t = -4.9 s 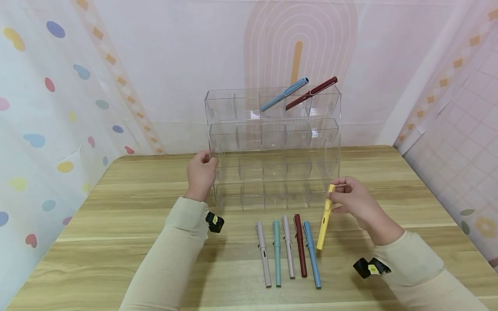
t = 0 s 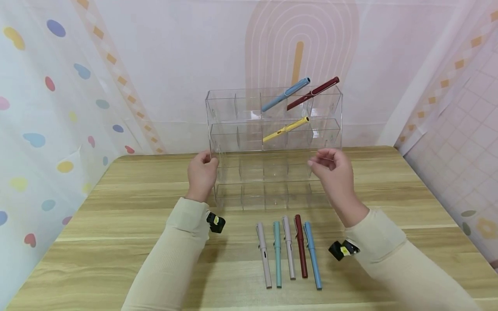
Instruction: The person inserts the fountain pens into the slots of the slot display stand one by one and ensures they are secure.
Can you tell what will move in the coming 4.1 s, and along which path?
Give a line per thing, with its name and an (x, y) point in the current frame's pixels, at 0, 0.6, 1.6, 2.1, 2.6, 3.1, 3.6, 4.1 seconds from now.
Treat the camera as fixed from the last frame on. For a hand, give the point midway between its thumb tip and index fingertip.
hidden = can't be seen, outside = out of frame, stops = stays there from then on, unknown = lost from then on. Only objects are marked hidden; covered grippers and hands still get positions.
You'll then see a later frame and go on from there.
blue fountain pen: (313, 255) (313, 255) (313, 255) (317, 255) (318, 254) (319, 247) (325, 223) (331, 192)
right hand: (301, 159) (296, 204) (292, 228) (293, 229) (294, 228) (297, 218) (309, 193) (325, 167)

